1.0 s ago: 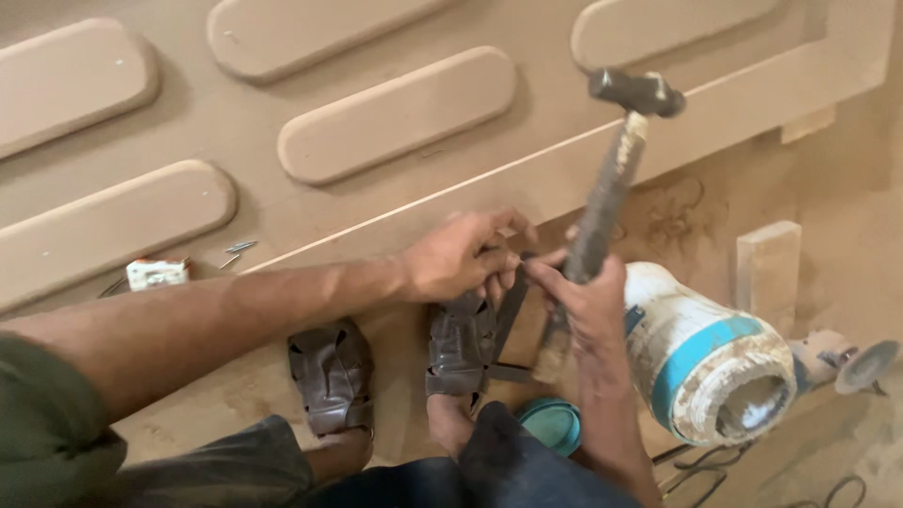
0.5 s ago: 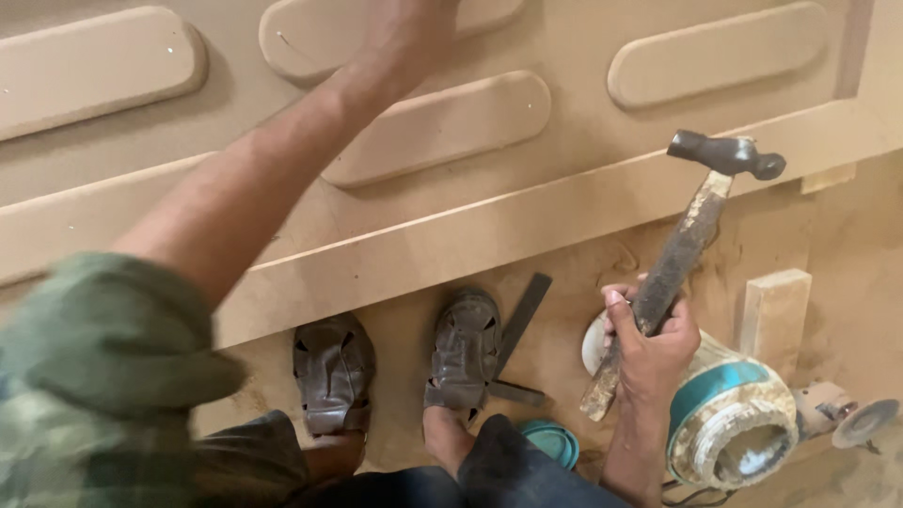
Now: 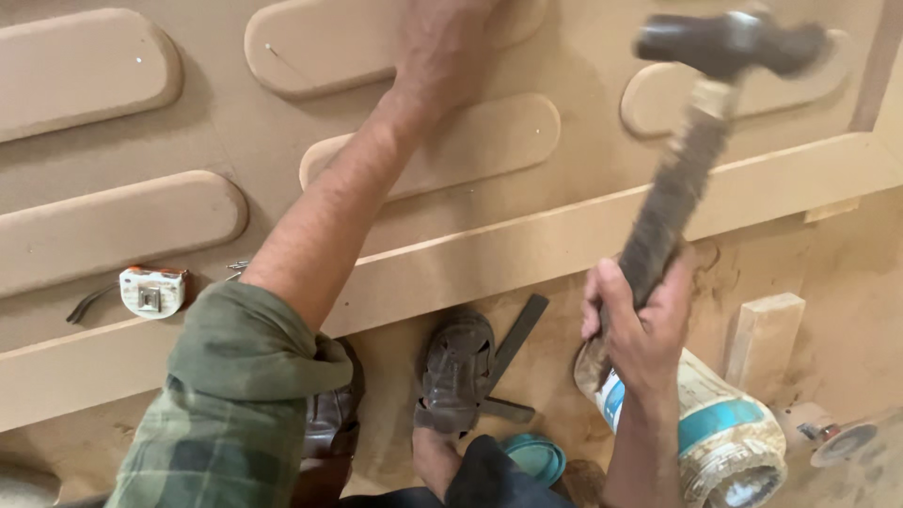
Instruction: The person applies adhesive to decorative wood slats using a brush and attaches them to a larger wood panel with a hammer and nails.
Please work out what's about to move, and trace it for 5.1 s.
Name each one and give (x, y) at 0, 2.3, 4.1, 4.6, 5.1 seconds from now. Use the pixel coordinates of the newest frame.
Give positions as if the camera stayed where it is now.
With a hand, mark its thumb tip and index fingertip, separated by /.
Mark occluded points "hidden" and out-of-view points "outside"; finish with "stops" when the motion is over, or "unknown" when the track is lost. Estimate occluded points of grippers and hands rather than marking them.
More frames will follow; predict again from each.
ball-peen hammer: (680, 183) (568, 281) (719, 322) (532, 134) (464, 93)
left hand: (508, 3)/outside (354, 60)/(388, 52) unknown
right hand: (608, 260)/(640, 229) (545, 296)/(550, 296) (623, 335)/(658, 322) (538, 206)/(559, 197) (489, 134)/(528, 119)

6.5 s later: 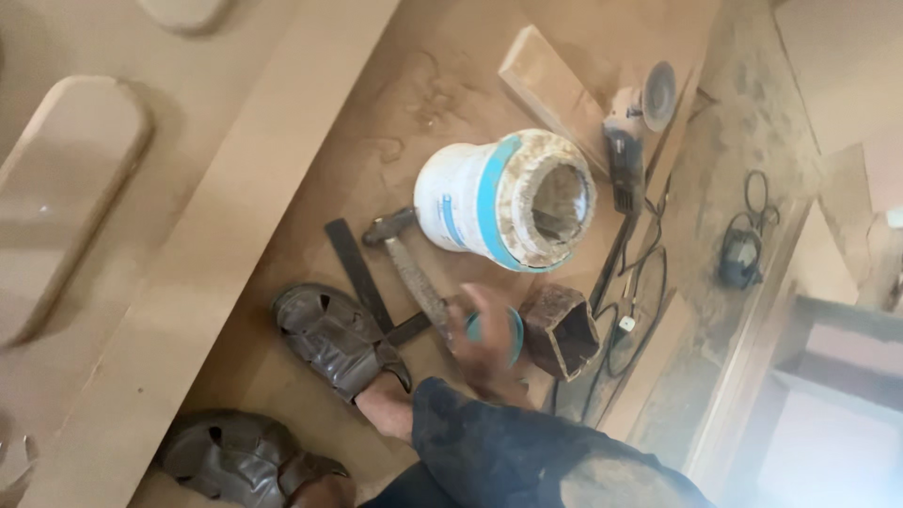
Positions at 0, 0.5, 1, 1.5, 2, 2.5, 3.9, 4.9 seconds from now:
rounded wooden slat: hidden (213, 165) (315, 211) (308, 223) (249, 199) (256, 227) (142, 152) (183, 211)
flat glue brush: hidden (580, 207) (590, 197) (636, 239) (614, 277) (637, 282) (310, 299) (284, 89)
right hand: (458, 306)/(471, 288) (567, 220)/(569, 194) (584, 211)/(584, 207) (669, 253)/(665, 238) (633, 343)/(632, 320) (648, 324)/(614, 316) (373, 319)/(342, 289) (354, 143)/(322, 92)

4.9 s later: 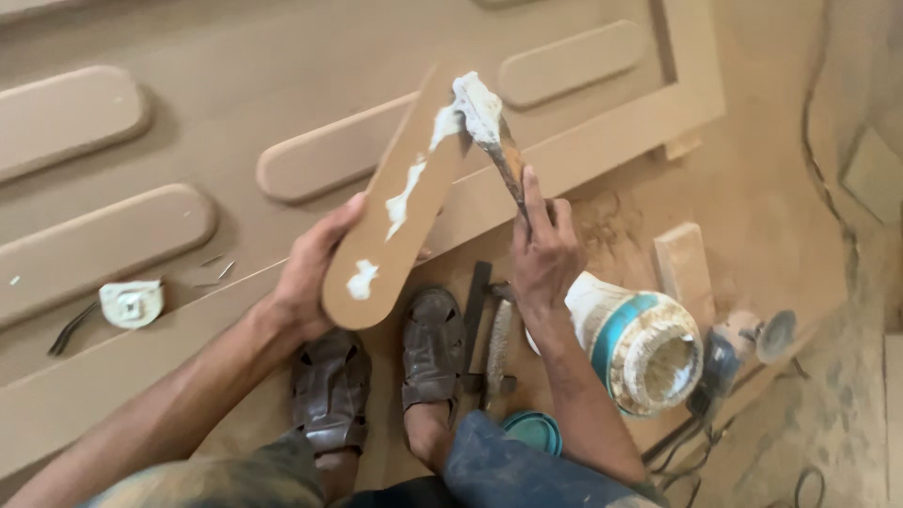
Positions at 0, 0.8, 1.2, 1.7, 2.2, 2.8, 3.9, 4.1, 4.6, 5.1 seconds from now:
rounded wooden slat: (399, 195) (389, 213) (382, 215) (382, 214) (378, 214) (371, 197) (377, 182) (381, 187) (377, 177) (365, 173)
flat glue brush: (499, 148) (510, 233) (503, 194) (480, 185) (461, 195) (426, 267) (388, 284) (407, 278) (425, 218) (409, 229)
left hand: (355, 195)/(407, 202) (350, 218)/(401, 234) (339, 192)/(393, 218) (344, 190)/(394, 213) (347, 190)/(393, 210) (337, 172)/(378, 187) (346, 156)/(391, 154) (347, 164)/(384, 138) (340, 161)/(379, 128) (329, 153)/(366, 119)
right hand: (520, 205)/(529, 164) (505, 290)/(506, 257) (494, 244)/(515, 222) (492, 218)/(498, 194) (478, 239)/(479, 215) (457, 301)/(445, 273) (419, 313)/(415, 289) (430, 307)/(427, 282) (446, 269)/(446, 250) (427, 284)/(426, 255)

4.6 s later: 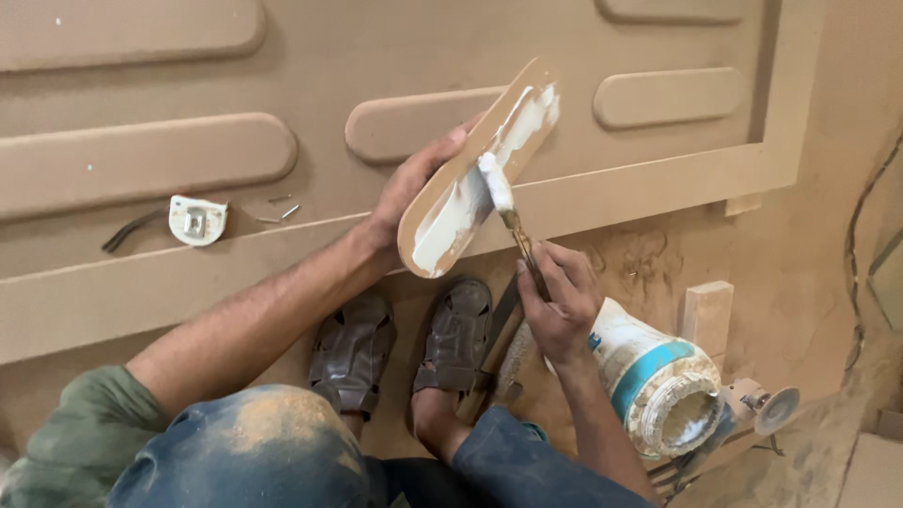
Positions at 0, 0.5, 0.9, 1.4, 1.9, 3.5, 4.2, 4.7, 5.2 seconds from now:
rounded wooden slat: (478, 168) (469, 161) (467, 171) (456, 177) (469, 197) (488, 189) (463, 219) (455, 212) (454, 221)
flat glue brush: (511, 219) (494, 226) (503, 234) (497, 264) (537, 194) hidden (515, 263) (557, 222) (547, 216)
left hand: (455, 144)/(491, 120) (448, 134)/(481, 108) (442, 134)/(483, 115) (439, 142)/(477, 122) (458, 161)/(490, 154) (466, 158)/(498, 167) (447, 184)/(484, 169) (436, 181)/(472, 163) (436, 202)/(473, 170)
right hand: (516, 273)/(525, 255) (495, 283)/(506, 255) (502, 282)/(512, 262) (506, 291)/(513, 280) (548, 236)/(559, 223) unknown

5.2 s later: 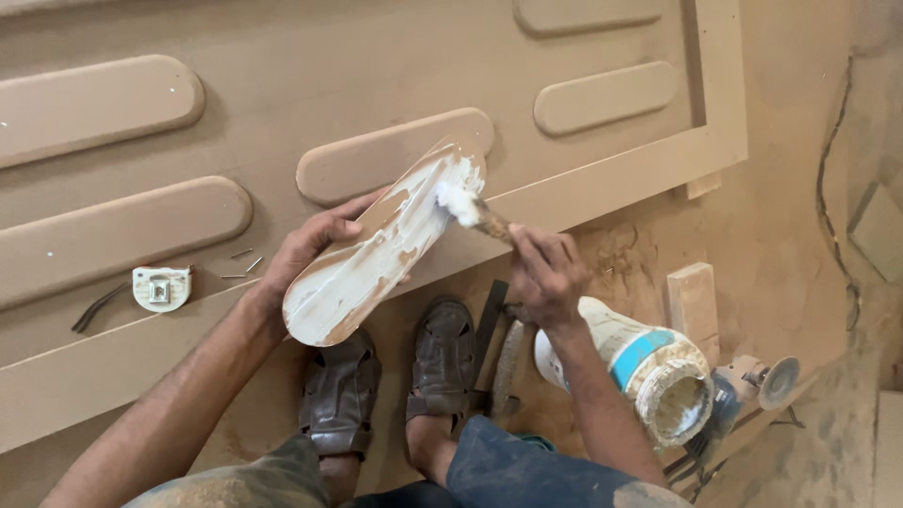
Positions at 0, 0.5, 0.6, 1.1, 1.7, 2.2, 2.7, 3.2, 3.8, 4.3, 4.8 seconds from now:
rounded wooden slat: (384, 244) (390, 253) (387, 252) (391, 248) (345, 118) (415, 195) (419, 191) (417, 192) (415, 222) (391, 196) (415, 202)
flat glue brush: (490, 223) (487, 223) (513, 192) (668, 253) (680, 407) hidden hidden hidden hidden hidden hidden
left hand: (356, 229)/(399, 192) (360, 236)/(404, 202) (360, 237)/(404, 203) (358, 244)/(397, 202) (320, 114)/(346, 76) (377, 164)/(428, 169) (384, 167)/(443, 181) (379, 164)/(437, 165) (365, 176)/(438, 185) (337, 180)/(415, 181) (343, 169)/(405, 173)
right hand: (514, 247)/(511, 230) (511, 245)/(511, 228) (519, 237)/(523, 220) (672, 310)/(686, 295) (691, 422)/(691, 393) (452, 282)/(472, 199) (376, 358)/(368, 253) (404, 357)/(393, 245) (469, 231)/(475, 145) (503, 221)/(494, 141) (487, 209)/(497, 144)

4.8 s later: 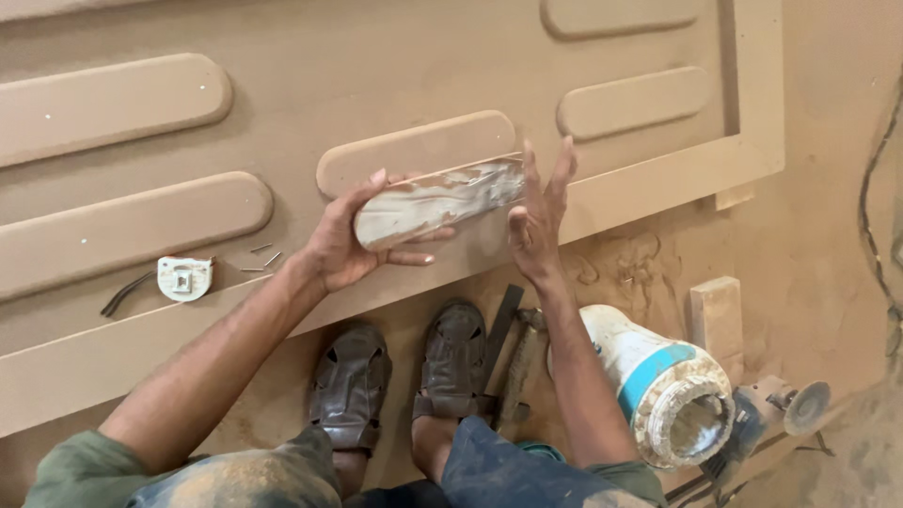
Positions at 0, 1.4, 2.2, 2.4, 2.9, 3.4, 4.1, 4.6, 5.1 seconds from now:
rounded wooden slat: (440, 203) (384, 45) (384, 42) (393, 29) (395, 27) (393, 32) (411, 26) (400, 34) (414, 29)
small steel nail: hidden (373, 45) (412, 42) (421, 31) (428, 20) (433, 27) (446, 21) (436, 25) (437, 22)
left hand: (371, 168)/(432, 173) (317, 167)/(333, 24) (332, 104)/outside (319, 91)/outside (326, 71)/outside (326, 61)/outside (350, 60)/outside (342, 74)/outside (299, 96)/(244, 25)
right hand: (513, 214)/(527, 147) (526, 127)/(588, 44) (487, 75)/outside (481, 68)/outside (479, 64)/outside (486, 59)/outside (500, 46)/outside (495, 58)/outside (486, 52)/outside

